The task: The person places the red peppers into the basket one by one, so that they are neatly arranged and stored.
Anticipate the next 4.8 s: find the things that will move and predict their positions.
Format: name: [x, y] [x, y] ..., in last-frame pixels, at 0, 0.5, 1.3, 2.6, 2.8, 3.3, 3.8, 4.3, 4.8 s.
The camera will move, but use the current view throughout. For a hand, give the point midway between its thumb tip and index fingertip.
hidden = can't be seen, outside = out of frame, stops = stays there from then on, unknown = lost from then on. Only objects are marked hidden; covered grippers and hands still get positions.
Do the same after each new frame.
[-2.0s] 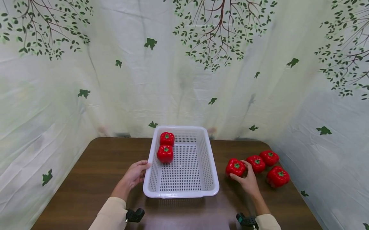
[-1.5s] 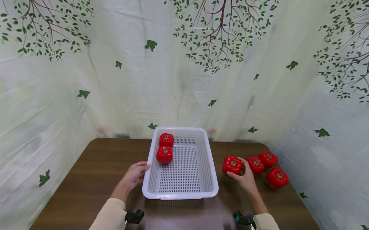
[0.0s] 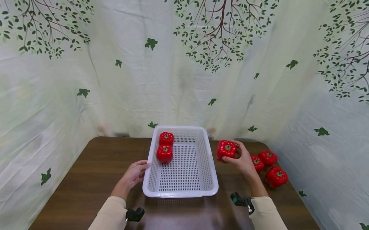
red bell pepper: [227, 151] [218, 146] [199, 149] [174, 163] [172, 167] [165, 173] [162, 175] stops
right hand: [222, 149] [214, 145] [194, 147] [169, 161] [166, 165] [159, 170] [156, 172] [155, 174] [158, 171]

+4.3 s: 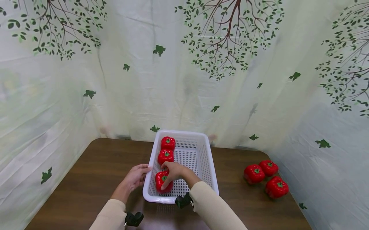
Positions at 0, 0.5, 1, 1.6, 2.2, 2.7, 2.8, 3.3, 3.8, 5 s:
right hand: [156, 177] [159, 175] [172, 164] [192, 157] [218, 152] [236, 155] [240, 157] [249, 162] [249, 165] [247, 170]

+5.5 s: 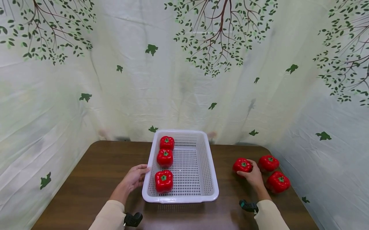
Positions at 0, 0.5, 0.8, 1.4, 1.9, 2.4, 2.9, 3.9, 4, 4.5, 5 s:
red bell pepper: [243, 167] [234, 163] [230, 160] [226, 149] [216, 143] [203, 143] [195, 144] [186, 145] stops
right hand: [238, 165] [229, 161] [226, 158] [223, 148] [213, 141] [200, 140] [192, 141] [182, 143] stops

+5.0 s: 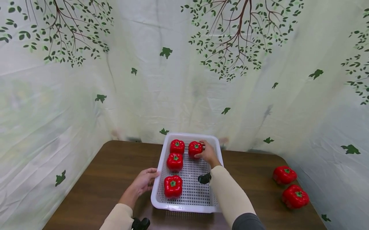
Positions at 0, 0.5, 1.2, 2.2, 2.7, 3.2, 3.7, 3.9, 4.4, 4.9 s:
right hand: [192, 148] [195, 148] [203, 155] [239, 172] [262, 177] [280, 183] [291, 186] [292, 187] [291, 190] [288, 191]

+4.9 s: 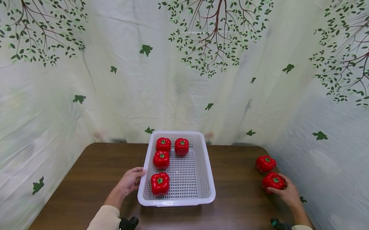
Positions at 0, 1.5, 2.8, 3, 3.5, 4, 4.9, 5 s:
red bell pepper: [274, 183] [245, 174] [229, 167] [228, 165] [221, 161] [212, 156] [196, 156] [194, 156]
right hand: [268, 179] [240, 173] [225, 165] [223, 163] [216, 158] [207, 153] [191, 152] [190, 153]

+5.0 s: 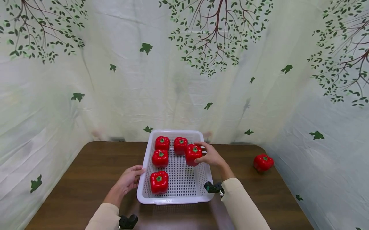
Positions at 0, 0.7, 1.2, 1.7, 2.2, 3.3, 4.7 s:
red bell pepper: [194, 155] [186, 157] [183, 159] stops
right hand: [189, 151] [181, 153] [179, 156] [178, 157] [180, 156] [217, 159] [260, 159]

